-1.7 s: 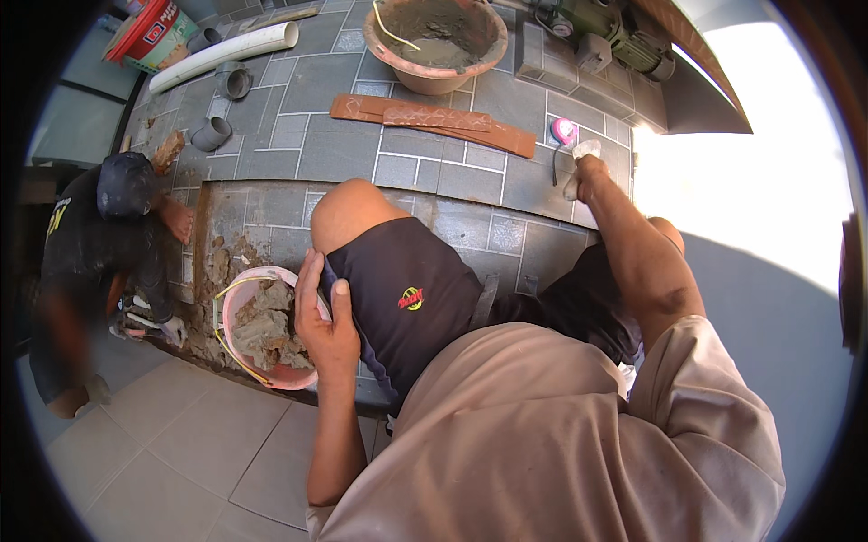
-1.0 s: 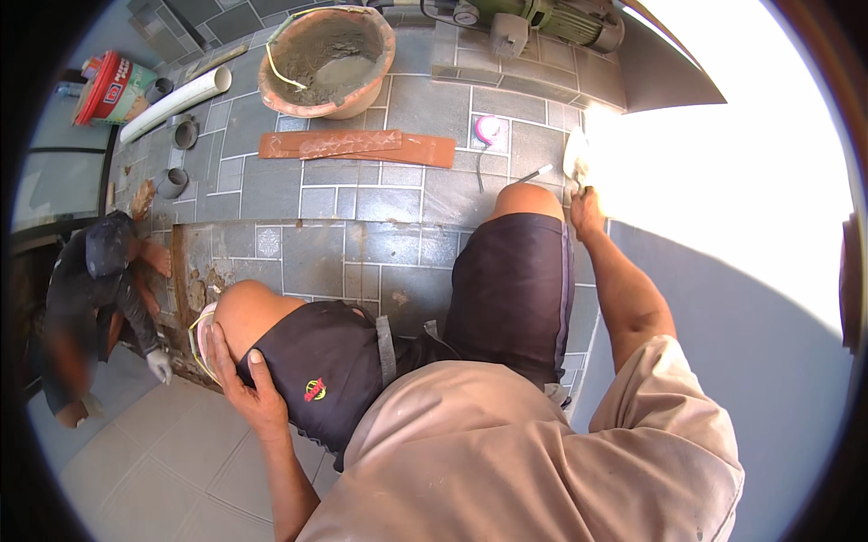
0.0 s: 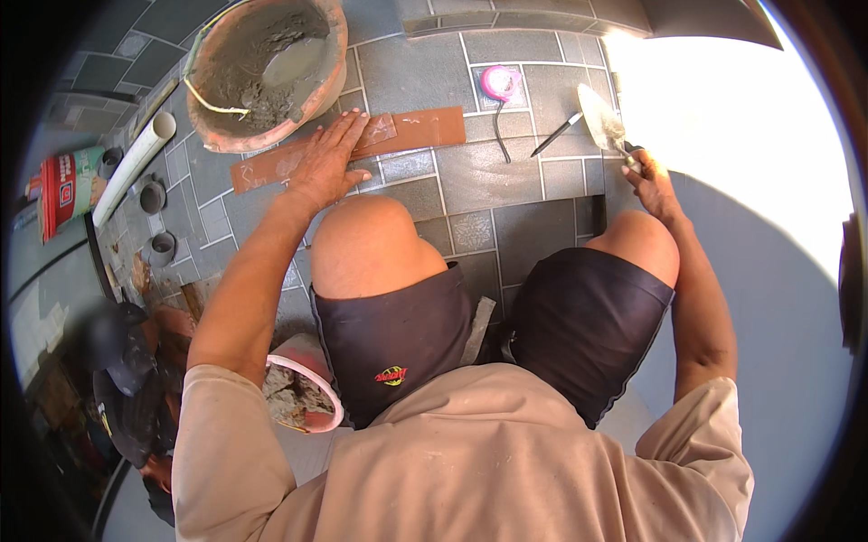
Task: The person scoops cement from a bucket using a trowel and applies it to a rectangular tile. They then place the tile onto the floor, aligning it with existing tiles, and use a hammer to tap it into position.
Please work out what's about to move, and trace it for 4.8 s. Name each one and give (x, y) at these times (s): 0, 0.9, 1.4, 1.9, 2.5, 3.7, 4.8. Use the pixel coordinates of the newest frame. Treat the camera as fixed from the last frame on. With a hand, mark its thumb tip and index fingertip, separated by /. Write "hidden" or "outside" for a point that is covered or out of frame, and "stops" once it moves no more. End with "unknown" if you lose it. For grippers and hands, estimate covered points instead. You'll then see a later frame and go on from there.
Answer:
pointed trowel with wooden handle: (614, 137) (568, 289) (533, 264) (508, 289) (510, 311) stops
short gray tile strip with brown back: (366, 133) (366, 133) (337, 146) (357, 145) (564, 287) (627, 288) (637, 288)
long gray tile strip with brown back: (282, 161) (282, 161) (282, 161) (282, 161) (282, 161) (282, 161) (509, 184)
left hand: (359, 169)/(360, 119) (354, 164)/(347, 127) (332, 170)/(323, 134) (336, 162)/(348, 131) (580, 255)/(578, 259) (516, 231)/(510, 216) (570, 130)/(561, 101)
right hand: (624, 166)/(628, 159) (557, 293)/(559, 295) (521, 286)/(532, 277) (503, 311)/(510, 300) (596, 280)/(578, 266) (616, 310)/(617, 297) (564, 268)/(554, 258)

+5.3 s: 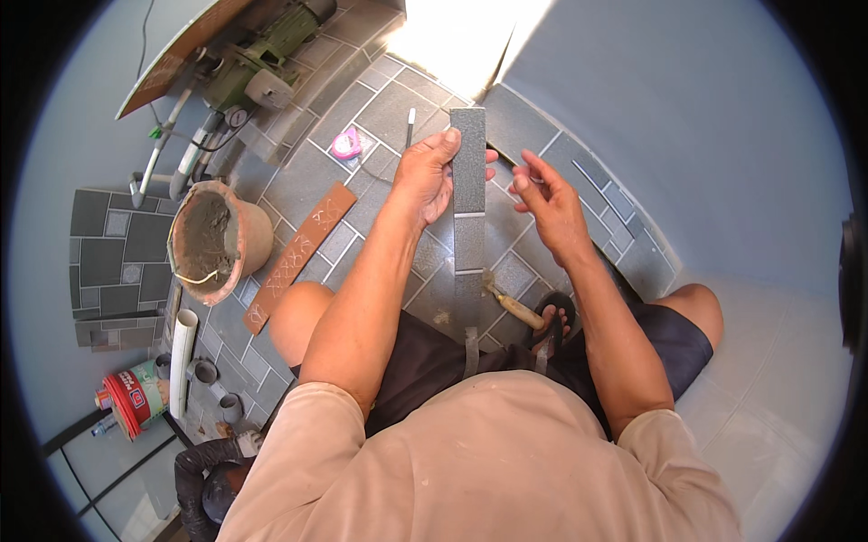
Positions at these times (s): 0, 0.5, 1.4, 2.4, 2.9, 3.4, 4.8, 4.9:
long gray tile strip with brown back: (469, 224) (569, 221) (533, 213) (543, 198) stops
left hand: (455, 129)/(475, 138) (529, 226)/(529, 257) (521, 194)/(515, 200) (523, 177)/(512, 179) (516, 173)/(514, 179) (516, 176)/(511, 181) (511, 172)/(508, 174) (511, 172)/(507, 174)
right hand: (515, 180)/(519, 160) (656, 190)/(651, 192) (595, 256)/(599, 263) (586, 248)/(592, 254) stops

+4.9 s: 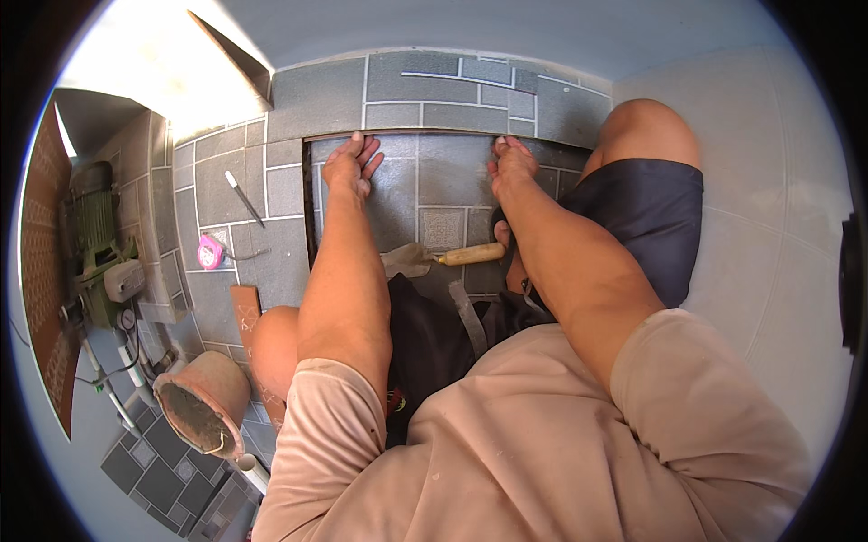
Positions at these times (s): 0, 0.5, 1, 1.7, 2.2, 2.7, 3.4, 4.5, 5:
pointed trowel with wooden handle: (434, 257) (434, 257) (434, 257) (415, 261) (366, 207) (353, 180) (349, 182) (359, 183) (352, 174)
long gray tile strip with brown back: (404, 130) (405, 131) (407, 145) (230, 222) (164, 314) (163, 315) (168, 301) (167, 293) (165, 289)
left hand: (360, 134)/(361, 137) (358, 135)/(360, 138) (370, 135)/(373, 142) (190, 203)/(193, 197) (117, 317)/(119, 306) (117, 313)/(119, 305) (122, 291)/(123, 286) (123, 286)/(124, 279) (122, 284)/(123, 278)
right hand: (496, 140)/(504, 137) (489, 143)/(503, 136) (496, 151)/(503, 149) (434, 241)/(445, 223) (384, 223)/(387, 206) (361, 187)/(368, 191) (352, 172)/(355, 188) (365, 182)/(374, 191) (358, 178)/(365, 180)

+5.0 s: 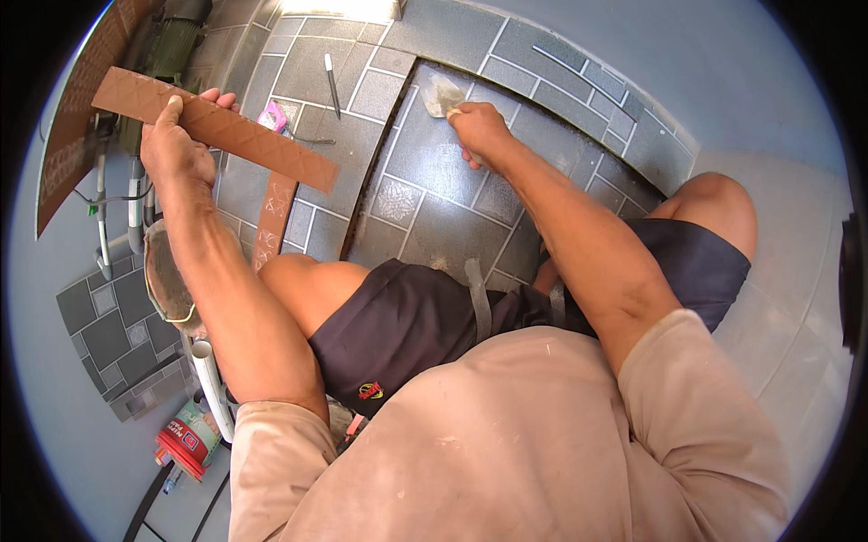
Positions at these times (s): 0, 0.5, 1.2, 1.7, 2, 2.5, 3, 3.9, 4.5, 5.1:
pointed trowel with wooden handle: (449, 107) (457, 136) (453, 172) (435, 115) (288, 89) (164, 251) (183, 285) (190, 284) (188, 277) (186, 274)
long gray tile strip with brown back: (218, 126) (209, 137) (233, 146) (215, 131) (167, 182) (177, 376) (220, 340) (225, 342) stops
left hand: (179, 98)/(180, 97) (169, 120)/(173, 118) (172, 149)/(185, 140) (166, 109)/(189, 104) (117, 193)/(157, 139) (139, 385)/(154, 362) (206, 325)/(209, 328) stops
right hand: (449, 115)/(452, 122) (462, 171)/(472, 168) (434, 199)/(445, 190) (446, 155)/(450, 134) (312, 111)/(308, 92) (181, 253)/(178, 230) (179, 272)/(183, 262) (184, 271)/(188, 260) (184, 264)/(185, 255) (182, 265)/(183, 253)

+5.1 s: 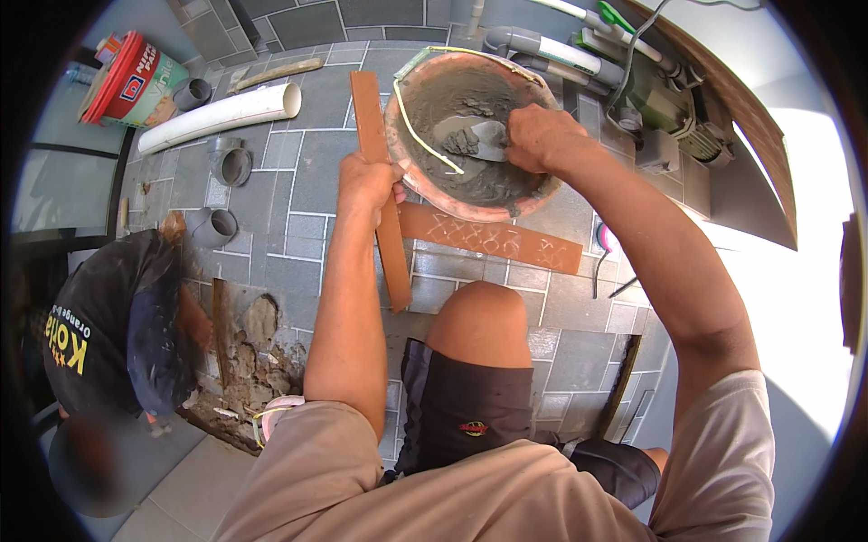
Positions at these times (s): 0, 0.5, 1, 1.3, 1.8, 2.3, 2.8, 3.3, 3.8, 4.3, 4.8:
pointed trowel with wooden handle: (495, 144) (483, 168) (572, 126) (613, 121) (574, 154) (563, 145) (581, 152) (593, 183) (513, 124) (501, 164) (495, 168)
long gray tile strip with brown back: (382, 194) (383, 192) (390, 183) (521, 194) (527, 222) (514, 229) (504, 211) (445, 203) (440, 215) (434, 218) (431, 216)
left hand: (404, 163)/(400, 162) (406, 159)/(401, 160) (372, 112)/(391, 109) (515, 109)/(522, 107) (528, 144)/(534, 136) (501, 143)/(513, 138) (479, 127)/(491, 122) (403, 121)/(416, 112) (392, 147)/(406, 146) stops
right hand: (520, 151)/(523, 145) (504, 165)/(510, 164) (603, 173)/(586, 172) (603, 183)/(608, 161) (567, 218)/(580, 193) (575, 215)/(576, 193) (576, 221)/(583, 192) (608, 242)/(608, 217) (520, 149)/(521, 139) (523, 168)/(520, 159) (523, 172)/(524, 162)

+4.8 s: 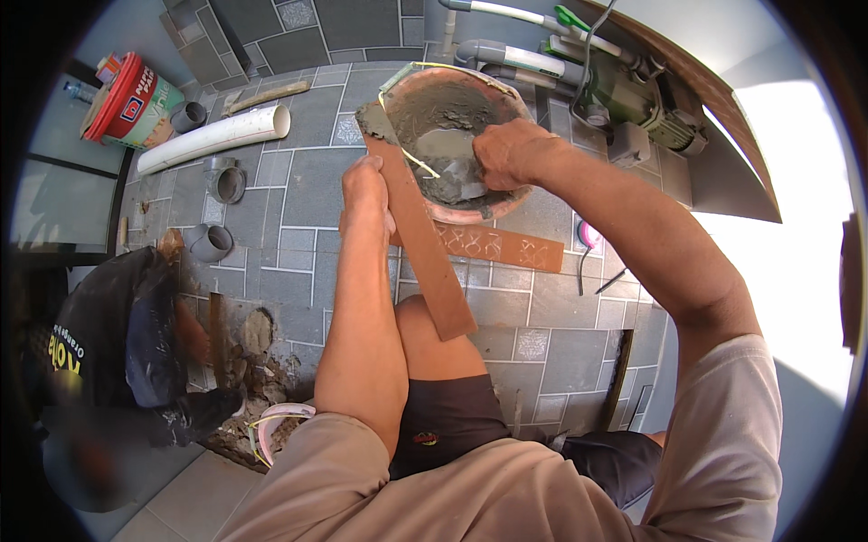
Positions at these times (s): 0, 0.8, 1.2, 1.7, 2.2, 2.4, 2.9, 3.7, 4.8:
pointed trowel with wooden handle: (471, 172) (532, 159) (531, 161) (527, 186) (509, 212) (519, 219) (487, 150) (468, 163) (462, 166)
long gray tile strip with brown back: (415, 222) (484, 222) (476, 223) (477, 217) (482, 222) (475, 211) (397, 219) stops
left hand: (373, 158)/(385, 160) (448, 140)/(465, 138) (440, 141)/(453, 135) (437, 138)/(447, 130) (435, 132)/(448, 122) (423, 124)/(435, 111) (351, 148)/(365, 134) (361, 156)/(375, 145) (364, 157)/(376, 144)
right hand: (496, 173)/(498, 165) (549, 219)/(553, 197) (561, 214)/(561, 195) (531, 233)/(532, 218) (513, 271)/(522, 254) (524, 274)/(536, 258) (525, 159)/(520, 160) (498, 158)/(509, 176) (491, 165)/(498, 177)

